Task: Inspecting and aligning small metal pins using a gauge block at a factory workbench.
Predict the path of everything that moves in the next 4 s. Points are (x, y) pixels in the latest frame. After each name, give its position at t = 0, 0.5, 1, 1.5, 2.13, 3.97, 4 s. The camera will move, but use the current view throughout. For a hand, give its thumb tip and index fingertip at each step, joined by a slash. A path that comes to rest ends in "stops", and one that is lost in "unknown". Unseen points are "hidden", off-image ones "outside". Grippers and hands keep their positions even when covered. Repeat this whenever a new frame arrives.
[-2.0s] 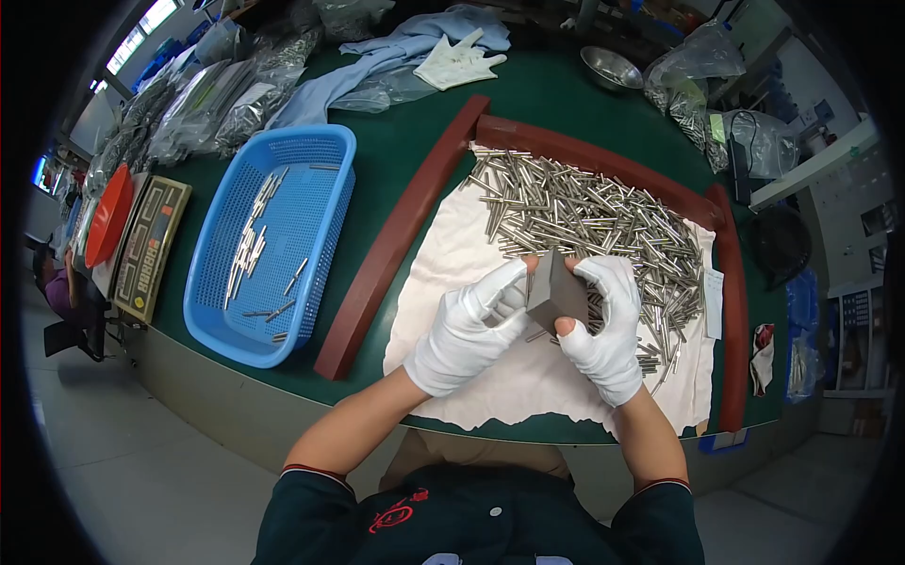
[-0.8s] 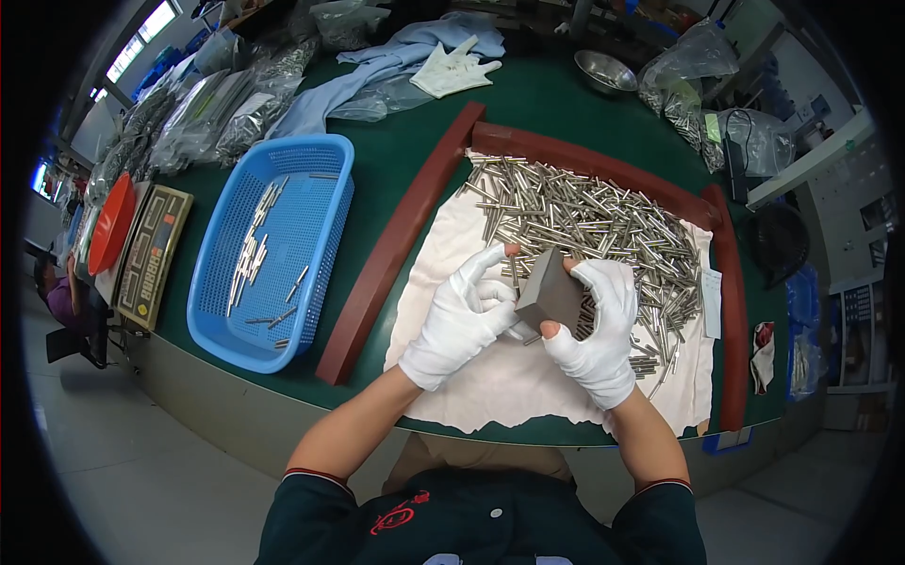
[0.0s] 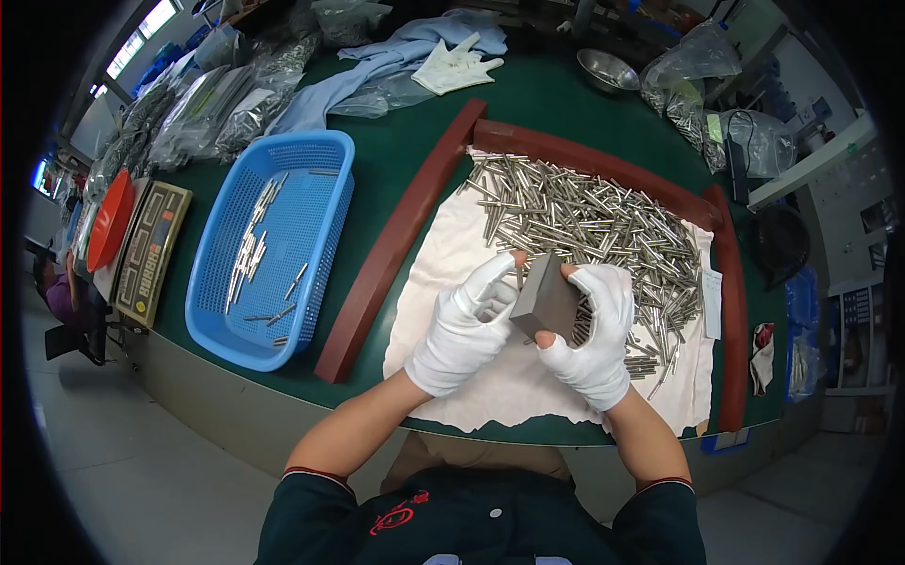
gray gauge block: (544, 299) (544, 311) (543, 312) (543, 314) (543, 314) (604, 284) (603, 283)
small metal pin: hidden hidden hidden hidden (517, 281) (491, 297) (489, 297)
left hand: (505, 309)/(516, 253) (504, 302)/(522, 255) (503, 301)/(525, 254) (505, 303)/(517, 252) (509, 305)/(517, 252) (488, 264)/(518, 283) (483, 261)/(519, 283)
right hand: (524, 335)/(566, 275) (523, 351)/(562, 282) (526, 351)/(561, 286) (523, 352)/(561, 285) (521, 359)/(563, 286) (602, 319)/(615, 259) (603, 317)/(616, 258)

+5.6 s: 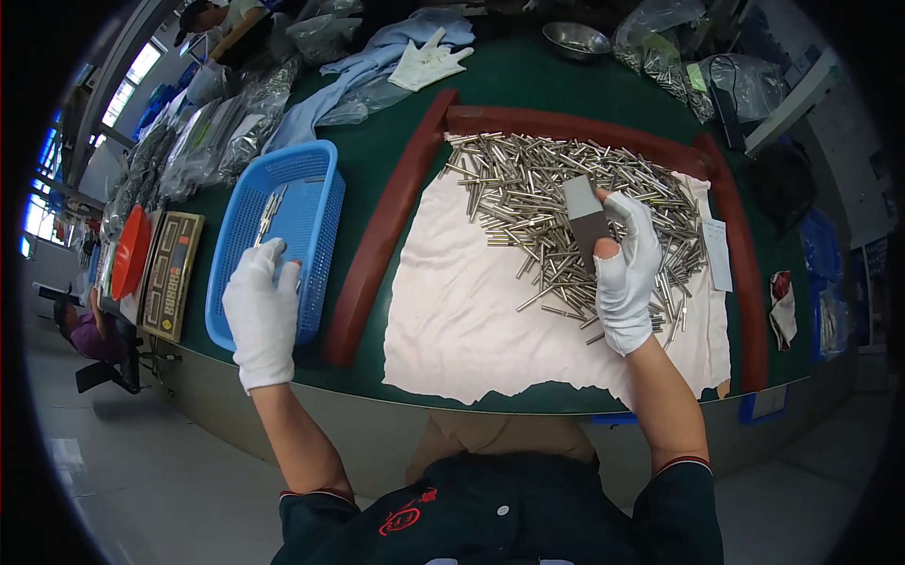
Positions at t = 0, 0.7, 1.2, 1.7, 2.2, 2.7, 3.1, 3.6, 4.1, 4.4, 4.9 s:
gray gauge block: (585, 219) (582, 216) (575, 224) (566, 233) (561, 233) (534, 251) (535, 250) (532, 255) stops
left hand: (291, 261)/(288, 256) (502, 247)/(505, 242) (501, 251)/(506, 233) (497, 259)/(490, 206) (497, 264)/(488, 206) (499, 280)/(496, 212) (497, 284)/(501, 210) (496, 279)/(502, 207) (497, 284)/(499, 205) (500, 282)/(500, 209) (502, 281)/(494, 213)
right hand: (581, 238)/(597, 198) (573, 240)/(596, 199) (568, 250)/(590, 208) (561, 254)/(579, 215) (552, 258)/(574, 215) (519, 288)/(552, 224) (519, 286)/(551, 225) (517, 291)/(551, 228) (514, 288)/(549, 227) stops

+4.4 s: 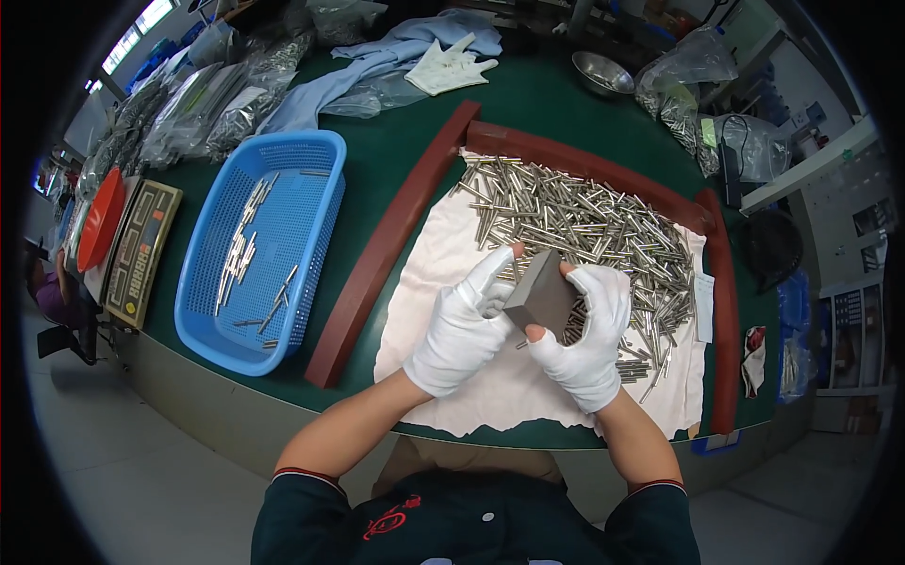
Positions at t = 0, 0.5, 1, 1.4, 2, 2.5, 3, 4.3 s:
gray gauge block: (539, 294) (538, 299) (558, 281) (561, 281) (547, 296) (545, 299) (537, 316) (540, 308)
left hand: (501, 318)/(513, 244) (503, 317)/(508, 249) (519, 304)/(494, 236) (514, 299)/(496, 236) (505, 318)/(516, 249) (502, 316)/(516, 249) (504, 316)/(516, 251) (504, 300)/(526, 255)
right hand: (519, 327)/(564, 274) (515, 330)/(565, 273) (535, 309)/(584, 261) (537, 309)/(585, 261) (526, 331)/(569, 273) (521, 336)/(567, 276) (516, 350)/(563, 287) (516, 344)/(563, 283)

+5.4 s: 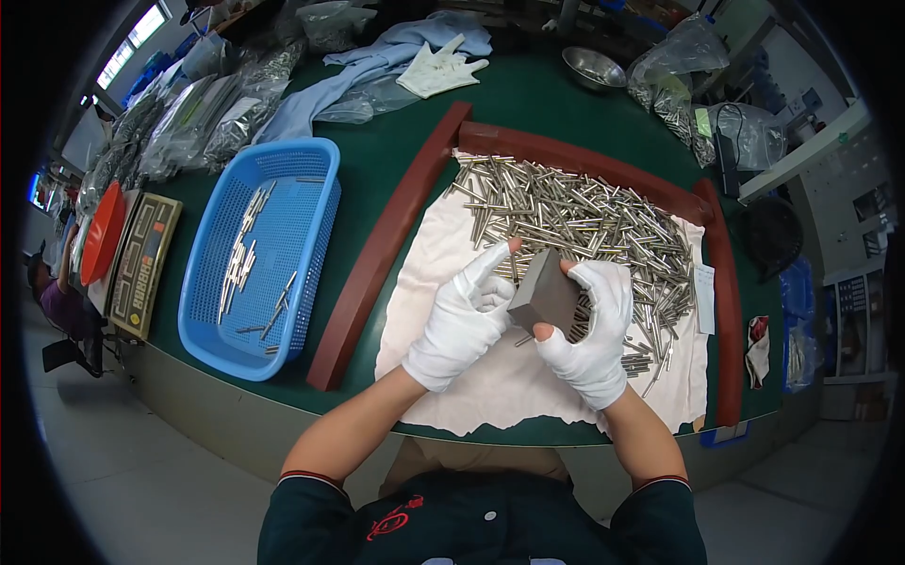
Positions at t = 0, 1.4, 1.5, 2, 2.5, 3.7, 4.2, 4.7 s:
gray gauge block: (543, 294) (536, 297) (541, 294) (546, 292) (539, 294) (569, 271) (585, 261) (561, 283)
small metal pin: (515, 271) (515, 271) hidden hidden hidden (514, 282) (514, 273) (519, 299)
left hand: (506, 306)/(509, 240) (496, 315)/(510, 244) (494, 313)/(513, 246) (496, 311)/(517, 250) (502, 314)/(506, 251) (514, 306)/(501, 241) (512, 307)/(510, 242) (495, 314)/(524, 272)
right hand: (524, 325)/(565, 272) (517, 333)/(557, 275) (521, 329)/(561, 273) (520, 329)/(565, 273) (510, 336)/(562, 278) (545, 298)/(593, 254) (565, 287)/(611, 243) (552, 325)/(575, 255)

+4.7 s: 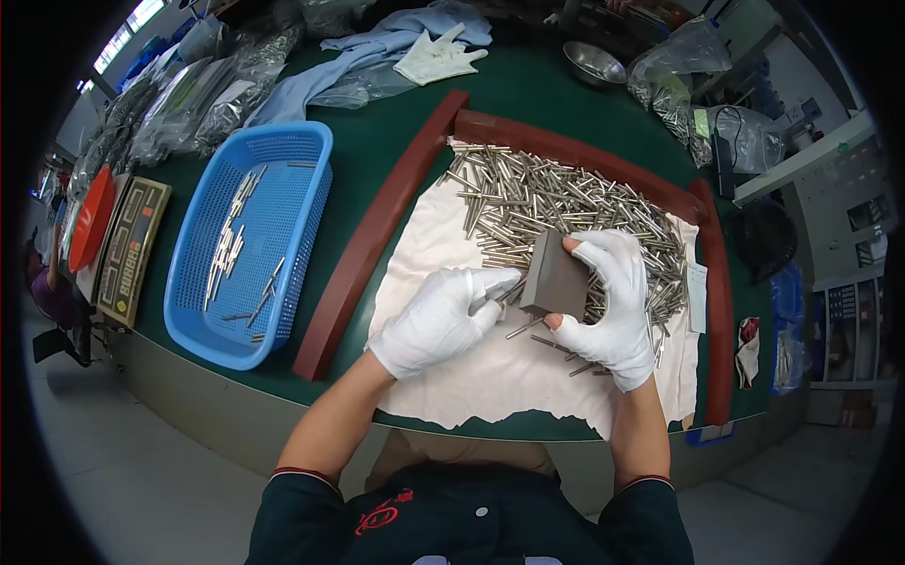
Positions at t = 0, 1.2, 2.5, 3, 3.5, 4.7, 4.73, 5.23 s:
gray gauge block: (554, 275) (522, 305) (533, 286) (559, 267) (538, 286) (550, 268) (551, 268) (538, 279)
small metal pin: (511, 291) (494, 281) hidden (498, 292) stops
left hand: (486, 306)/(516, 264) (486, 267)/(487, 271) (498, 276)/(495, 284) (483, 254)/(483, 271) (484, 259)/(487, 268) (480, 250)/(482, 268) (479, 250)/(482, 268) (483, 259)/(487, 270)
right hand: (544, 318)/(570, 247) (517, 344)/(537, 270) (521, 325)/(548, 266) (547, 293)/(576, 248) (523, 327)/(555, 260) (534, 299)/(569, 249) (535, 299)/(570, 249) (518, 316)/(553, 259)

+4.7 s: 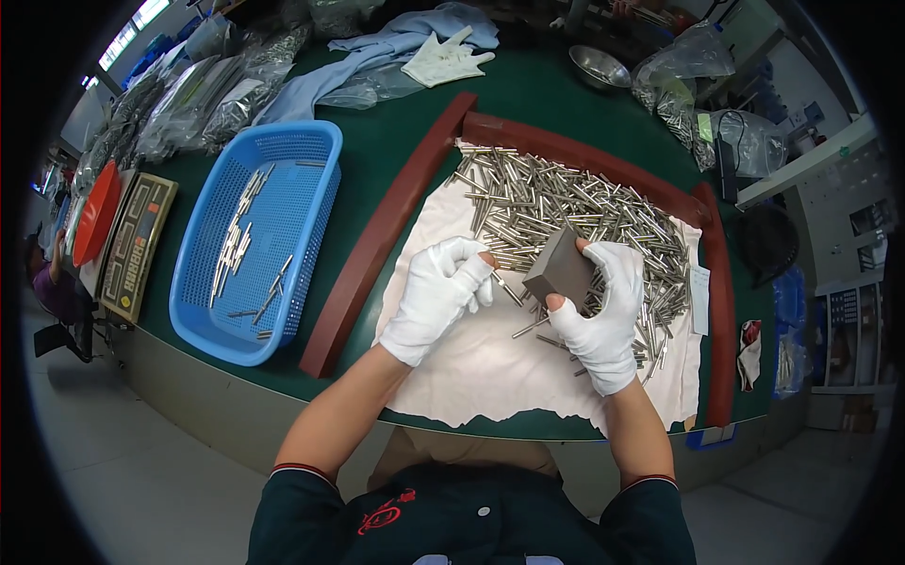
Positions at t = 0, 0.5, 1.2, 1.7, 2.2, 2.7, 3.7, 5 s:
gray gauge block: (559, 268) (545, 279) (559, 268) (543, 284) (534, 289) (537, 289) (577, 258) (532, 295)
small metal pin: (506, 288) (504, 284) (513, 294) (503, 285) hidden hidden (497, 270) (500, 282)
left hand: (489, 249)/(491, 268) (492, 259)/(496, 269) (494, 259)/(497, 269) (491, 257)/(492, 265) (497, 267)/(493, 273) (504, 274)/(498, 282) (472, 241)/(474, 254) (492, 257)/(488, 271)
right hand: (542, 299)/(578, 250) (525, 316)/(561, 260) (542, 298)/(574, 253) (528, 317)/(567, 260) (518, 329)/(554, 266) (525, 322)/(559, 265) (561, 281)/(597, 240) (524, 330)/(548, 271)

